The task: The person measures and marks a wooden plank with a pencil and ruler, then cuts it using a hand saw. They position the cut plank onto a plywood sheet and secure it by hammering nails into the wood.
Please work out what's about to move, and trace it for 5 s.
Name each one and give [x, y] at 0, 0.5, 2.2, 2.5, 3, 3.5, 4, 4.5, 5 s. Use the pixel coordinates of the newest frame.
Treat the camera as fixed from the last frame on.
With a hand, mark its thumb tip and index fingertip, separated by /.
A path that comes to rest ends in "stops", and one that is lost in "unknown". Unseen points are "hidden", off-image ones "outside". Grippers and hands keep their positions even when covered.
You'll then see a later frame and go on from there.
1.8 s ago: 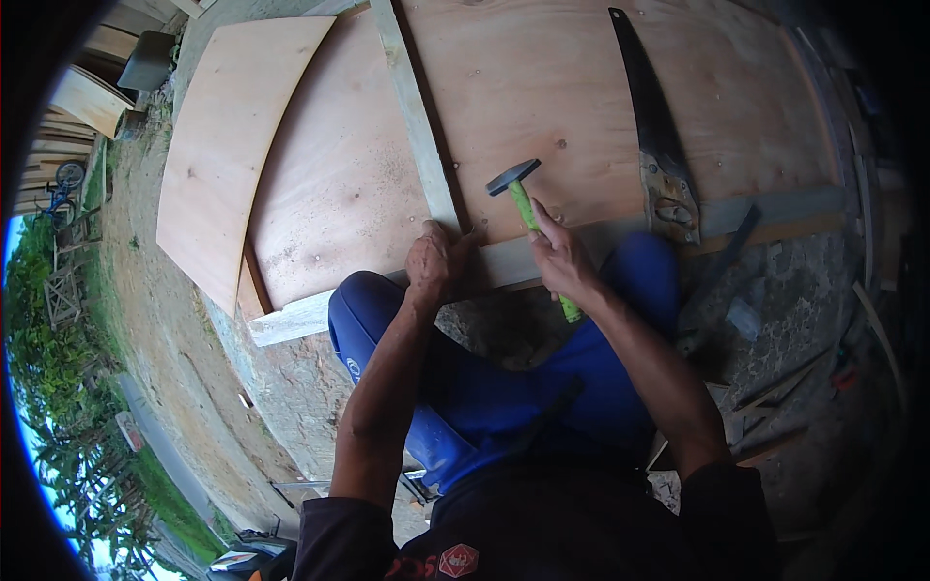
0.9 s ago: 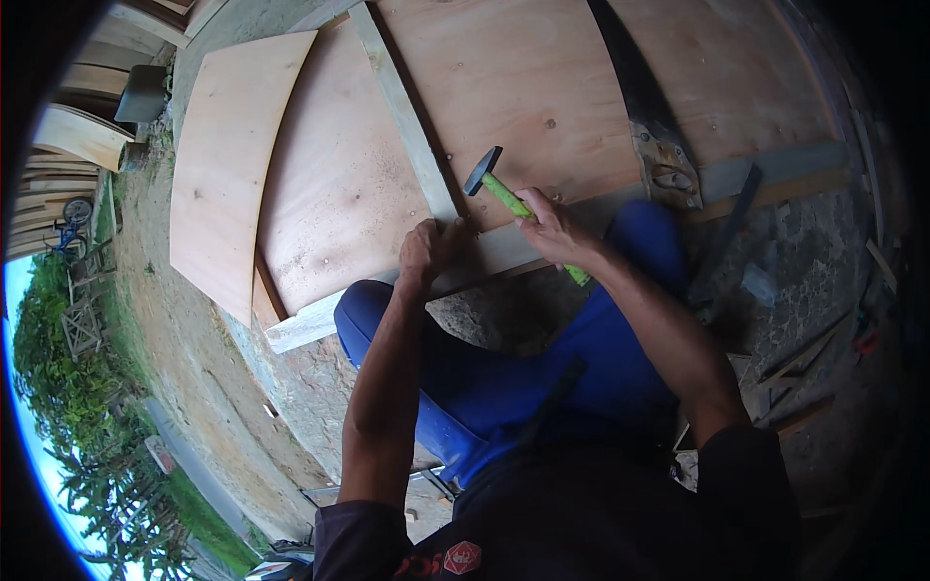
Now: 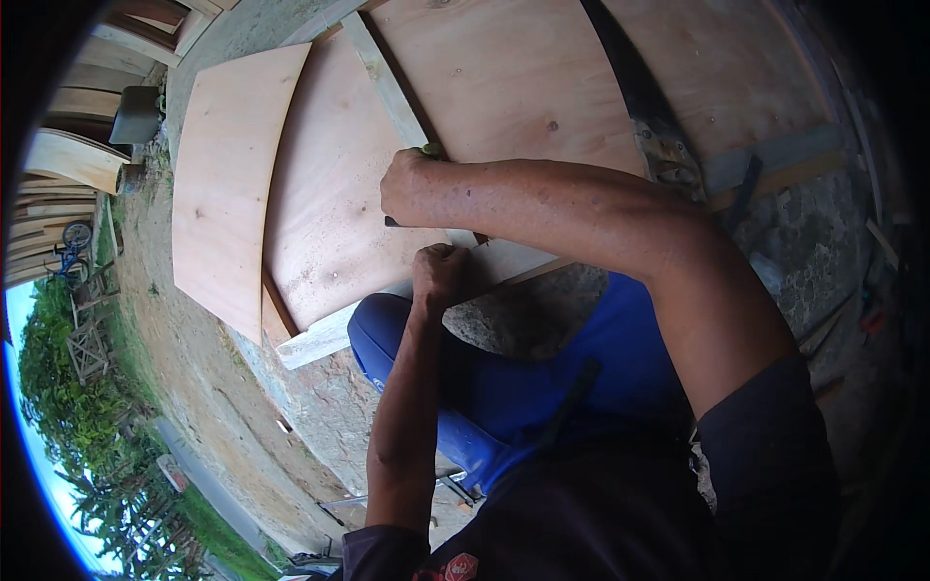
hammer with green handle: [411, 184] [454, 183] [534, 213] [520, 214] [532, 211] [535, 233] [516, 218] [523, 240] [520, 216]
left hand: [462, 251]/[460, 257] [464, 248]/[455, 256] [436, 227]/[431, 225] [441, 230]/[433, 224] [439, 227]/[433, 226] [453, 246]/[445, 250] [471, 260]/[453, 257] stops
right hand: [423, 202]/[419, 196] [498, 187]/[474, 168] [548, 233]/[538, 216] [545, 219]/[528, 188] [549, 229]/[540, 196] [533, 263]/[538, 231] [542, 228]/[526, 193] [529, 264]/[534, 233] [549, 213]/[533, 178]

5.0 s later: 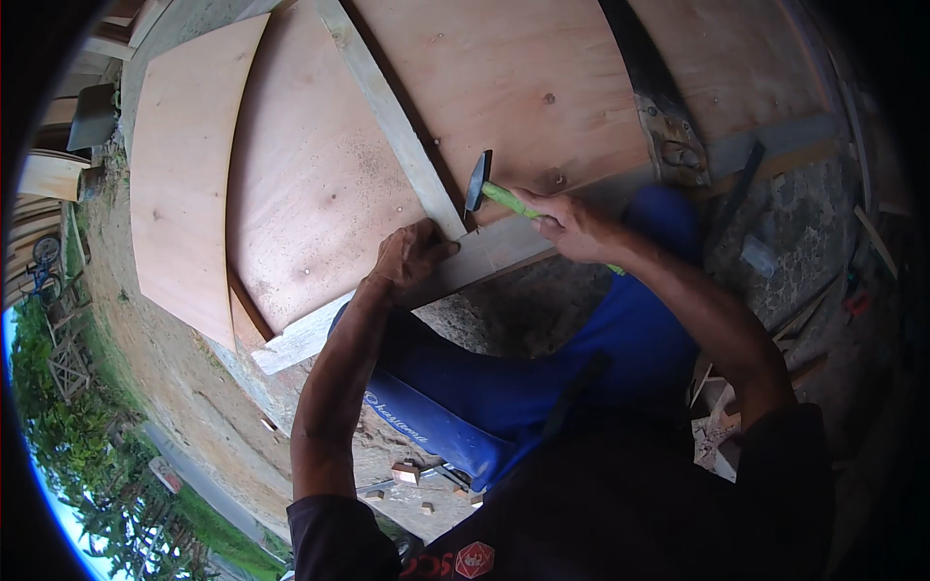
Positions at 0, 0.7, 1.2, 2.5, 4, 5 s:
hammer with green handle: [510, 200] [507, 190] [594, 75] [384, 176] [365, 223] [387, 188]
left hand: [454, 249]/[433, 245] [453, 248]/[434, 242] [456, 250]/[435, 247] [413, 216]/[420, 222] [455, 212]/[460, 211] [464, 228]/[459, 215]
right hand: [543, 196]/[524, 158] [542, 177]/[522, 140] [541, 175]/[522, 136] [403, 212]/[415, 204] [404, 199]/[386, 204] [413, 179]/[387, 170]

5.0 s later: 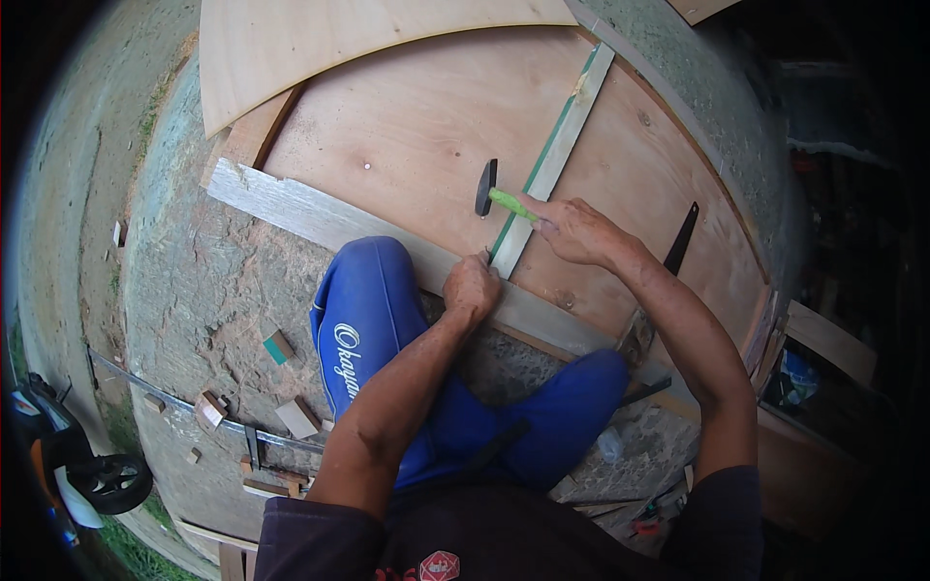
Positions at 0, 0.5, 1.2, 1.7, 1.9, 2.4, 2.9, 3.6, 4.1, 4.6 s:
hammer with green handle: [511, 203] [516, 156] [506, 214] [540, 138] [501, 217] [510, 255] [511, 229] [516, 220] [564, 279] [586, 263]
left hand: [492, 272]/[490, 260] [423, 190]/[417, 185] [425, 189]/[421, 187] [426, 193]/[423, 190] [428, 189]/[424, 186] [429, 192]/[425, 189] [429, 192]/[424, 189] [428, 193]/[424, 191] [475, 215]/[466, 212] [467, 232]/[472, 215]
right hand: [539, 222]/[522, 195] [542, 205]/[521, 173] [540, 208]/[526, 172] [545, 200]/[534, 160] [539, 238]/[516, 203] [542, 247]/[524, 212] [534, 270]/[514, 236] [541, 256]/[531, 218] [568, 308]/[570, 275] [565, 305]/[576, 273]

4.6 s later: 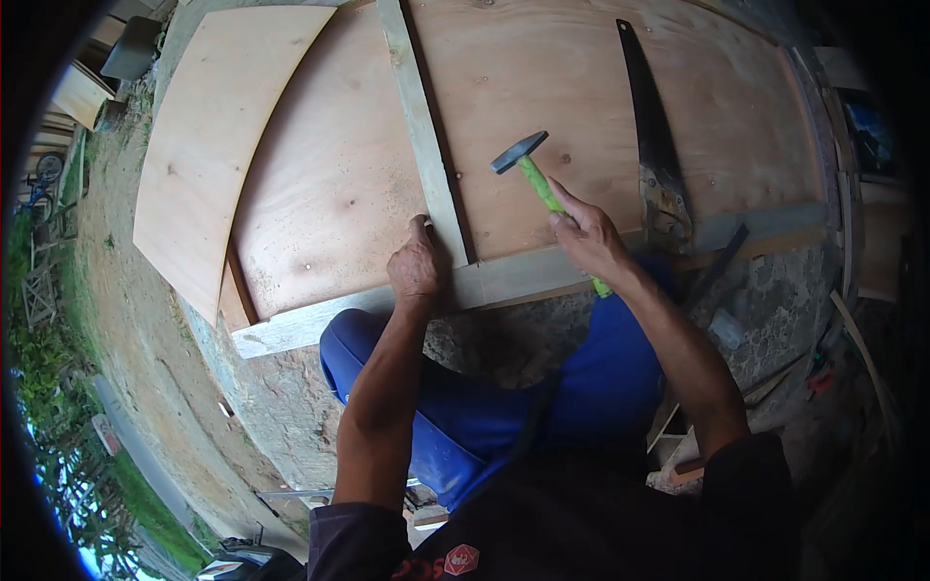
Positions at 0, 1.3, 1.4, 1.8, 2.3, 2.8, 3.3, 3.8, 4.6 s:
hammer with green handle: [539, 184] [511, 256] [528, 208] [532, 229] [573, 273] [566, 266] [642, 429] [750, 386] hidden
left hand: [428, 239]/[422, 221] [429, 233]/[424, 223] [427, 233]/[422, 224] [428, 234]/[423, 227] [428, 230]/[424, 226] [402, 240]/[405, 244] [375, 564]/[371, 548] [388, 552]/[399, 541] unknown
right hand: [548, 242]/[539, 200] [540, 257]/[526, 219] [546, 248]/[533, 210] [578, 279]/[557, 236] [632, 310]/[607, 275] [611, 306]/[595, 271] [661, 462]/[655, 428] [749, 421]/[747, 412] [752, 42]/[740, 94]

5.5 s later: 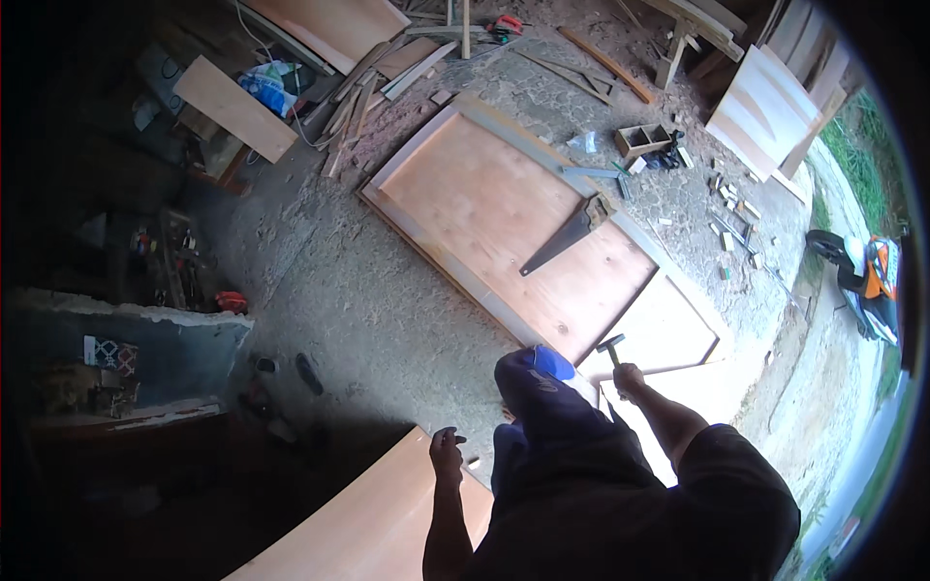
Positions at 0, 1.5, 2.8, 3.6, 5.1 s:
hammer with green handle: [615, 356] [643, 409] [601, 385] [610, 386] [618, 377]
left hand: [456, 429]/[460, 426] [597, 354]/[594, 355] [586, 369]/[582, 366] [585, 370]/[582, 367] [586, 372]/[588, 341]
right hand: [618, 370]/[617, 377] [639, 427]/[645, 421] [592, 398]/[600, 391] [599, 399]/[607, 392] [612, 394]/[619, 386]

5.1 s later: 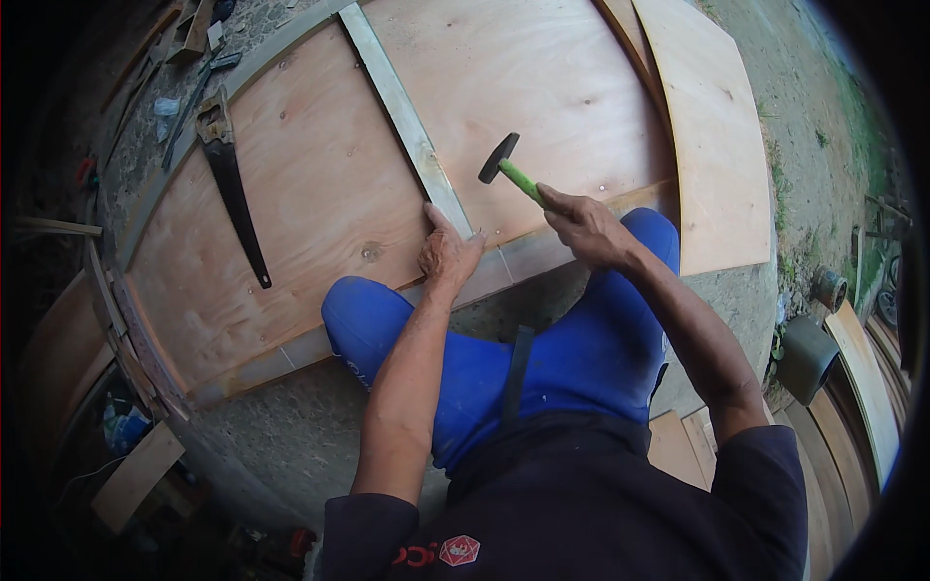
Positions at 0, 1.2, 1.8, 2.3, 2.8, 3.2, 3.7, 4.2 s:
hammer with green handle: [520, 180] [515, 213] [574, 119] [522, 175] [510, 231] [508, 204] [514, 234] [468, 191]
left hand: [484, 236]/[425, 204] [464, 258]/[434, 210] [469, 256]/[431, 207] [466, 258]/[428, 209] [465, 261]/[431, 211] [467, 257]/[430, 210] [470, 259]/[432, 213] [462, 217]/[488, 217]
right hand: [552, 215]/[545, 186] [544, 235]/[535, 200] [557, 195]/[557, 159] [557, 209]/[550, 183] [543, 238]/[528, 205] [547, 225]/[535, 193] [549, 256]/[530, 229] [484, 258]/[484, 250]

